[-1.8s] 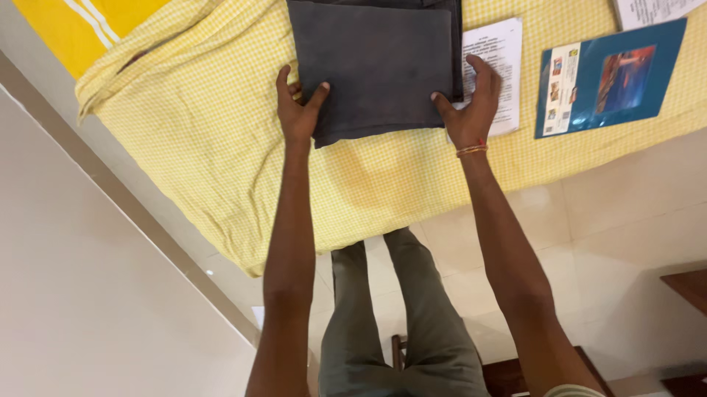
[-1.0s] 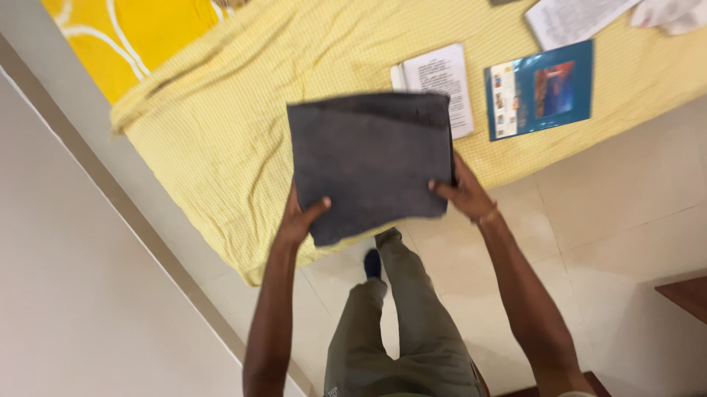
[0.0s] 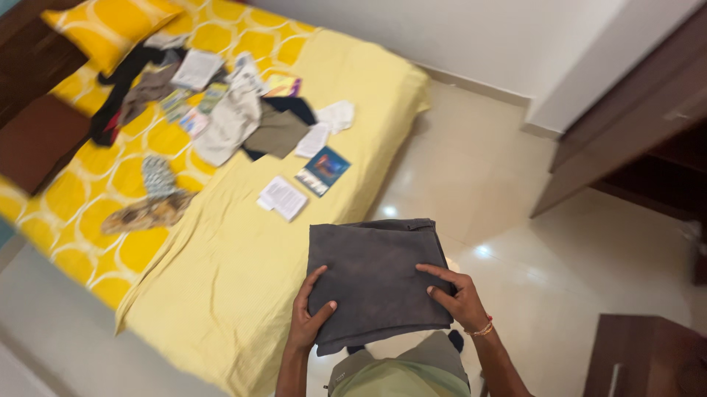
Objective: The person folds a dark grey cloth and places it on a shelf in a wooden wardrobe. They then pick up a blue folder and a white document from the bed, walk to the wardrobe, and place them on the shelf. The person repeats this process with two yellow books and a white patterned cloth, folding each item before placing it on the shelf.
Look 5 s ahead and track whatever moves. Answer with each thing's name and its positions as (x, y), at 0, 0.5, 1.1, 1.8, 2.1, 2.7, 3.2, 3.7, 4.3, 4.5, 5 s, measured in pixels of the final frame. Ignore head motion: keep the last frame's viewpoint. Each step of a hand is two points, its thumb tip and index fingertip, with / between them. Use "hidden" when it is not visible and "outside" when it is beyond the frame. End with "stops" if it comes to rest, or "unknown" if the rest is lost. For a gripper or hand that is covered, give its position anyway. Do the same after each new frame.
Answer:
folded dark grey cloth: (377, 282) (586, 267) outside outside outside outside outside outside outside outside outside
left hand: (335, 307)/(325, 270) (528, 277)/(525, 240) outside outside outside outside outside outside outside outside outside
right hand: (430, 292)/(419, 270) (653, 301)/(645, 275) outside outside outside outside outside outside outside outside outside

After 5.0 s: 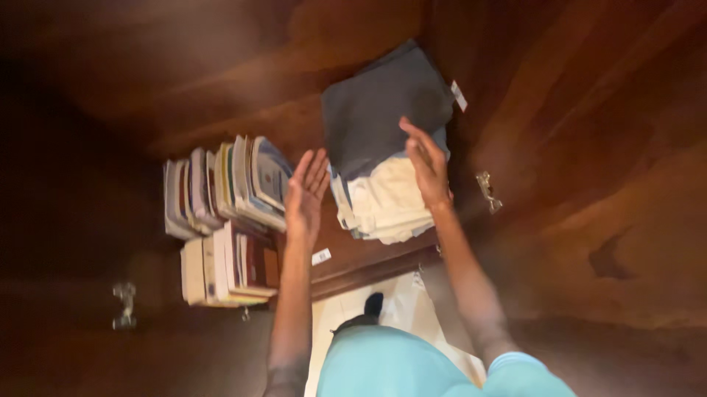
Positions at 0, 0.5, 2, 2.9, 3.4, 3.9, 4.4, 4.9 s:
left hand: (296, 175)/(311, 149) outside/(262, 343) outside outside outside outside outside outside
right hand: (410, 144)/(402, 127) (437, 272)/(391, 256) outside outside outside outside outside outside

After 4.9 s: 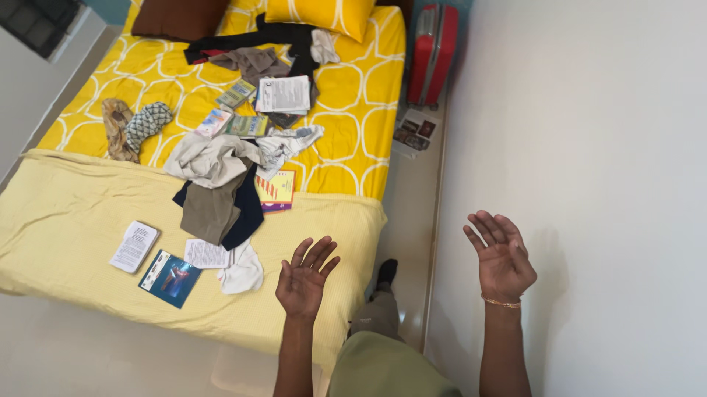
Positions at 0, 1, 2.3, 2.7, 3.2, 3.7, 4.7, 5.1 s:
blue notebook with flower cover: hidden hidden (272, 85) (276, 96) (293, 97) (300, 86) (313, 158) (301, 257)
white printed document marked C: (284, 95) (284, 95) (283, 94) (286, 104) (303, 99) (334, 53) (323, 39) (294, 109)
left hand: (282, 262)/(311, 241) (318, 75)/(330, 65) (290, 100)/(286, 108) (291, 103)/(287, 110) (301, 101)/(294, 108) (309, 87)/(297, 98) (336, 164)/(314, 180) (331, 266)/(304, 288)
right hand: (515, 242)/(498, 215) outside (297, 69)/(286, 61) (294, 80)/(285, 70) (309, 74)/(305, 73) (350, 37)/(345, 33) (355, 31)/(344, 18) (333, 107)/(317, 92)

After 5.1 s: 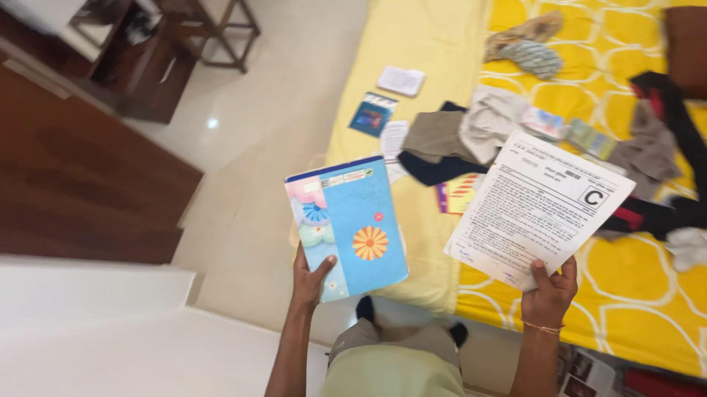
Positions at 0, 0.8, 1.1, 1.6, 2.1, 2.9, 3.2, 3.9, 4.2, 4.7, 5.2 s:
blue notebook with flower cover: (347, 228) (201, 183) (161, 156) (140, 102) (114, 38) outside outside outside outside outside (75, 12)
white printed document marked C: (537, 212) (350, 127) (303, 108) (260, 79) (223, 46) outside outside outside (112, 2) (40, 1) outside
left hand: (335, 258)/(319, 232) (186, 209)/(176, 189) (144, 180)/(139, 162) (120, 123)/(122, 107) (93, 53)/(99, 38) outside outside outside outside outside outside/(96, 8)
right hand: (535, 262)/(557, 242) (355, 172)/(369, 151) (303, 149)/(317, 129) (255, 116)/(270, 103) (209, 80)/(227, 68) outside outside outside/(137, 1) outside/(92, 7) outside/(20, 0) outside

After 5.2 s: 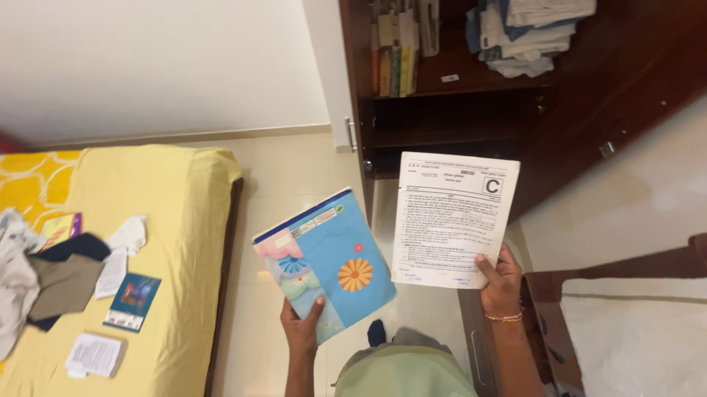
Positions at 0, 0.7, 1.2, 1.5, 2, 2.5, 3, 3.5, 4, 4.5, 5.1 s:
blue notebook with flower cover: (325, 265) (418, 191) (475, 104) (480, 69) (481, 9) outside (446, 10) outside outside outside outside
white printed document marked C: (454, 221) (533, 183) (578, 107) (563, 84) (543, 35) (478, 24) (458, 13) (454, 18) (451, 15) (446, 1) outside
left hand: (320, 298)/(305, 283) (399, 215)/(373, 183) (458, 125)/(433, 102) (470, 88)/(450, 70) (457, 22)/(451, 12) (435, 5)/(447, 3) (440, 12)/(440, 12) outside/(443, 0) outside (450, 5)/(437, 6) (444, 7)/(439, 9)
right hand: (478, 256)/(481, 241) (544, 221)/(556, 208) (586, 142)/(595, 129) (571, 112)/(577, 100) (540, 49)/(547, 35) (488, 23)/(489, 17) (456, 3)/(450, 5) (456, 5)/(451, 9) (456, 2)/(453, 8) (445, 1)/(447, 6) (438, 44)/(452, 15)

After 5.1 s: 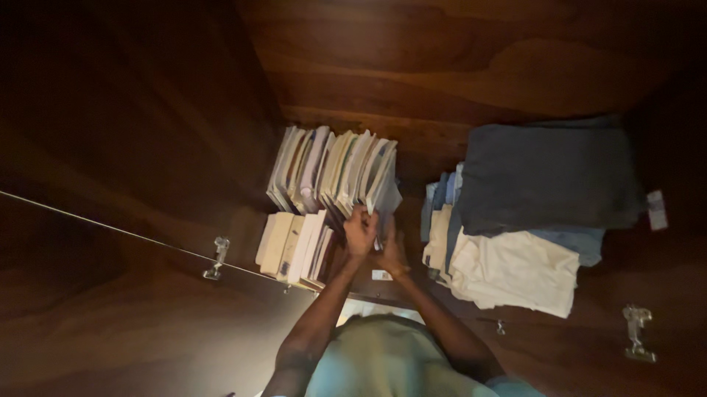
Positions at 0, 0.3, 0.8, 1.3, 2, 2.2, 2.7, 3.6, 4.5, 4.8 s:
left hand: (375, 212)/(368, 212) (375, 213)/(369, 214) (372, 209)/(364, 210) (354, 225)/(357, 224) (262, 348)/(282, 303) (252, 391)/(270, 338) outside outside outside outside
right hand: (365, 249)/(392, 213) (366, 222)/(389, 193) (367, 229)/(386, 188) (377, 231)/(390, 199) (400, 236)/(371, 228) (403, 252)/(370, 243) (351, 380)/(312, 369) outside outside outside

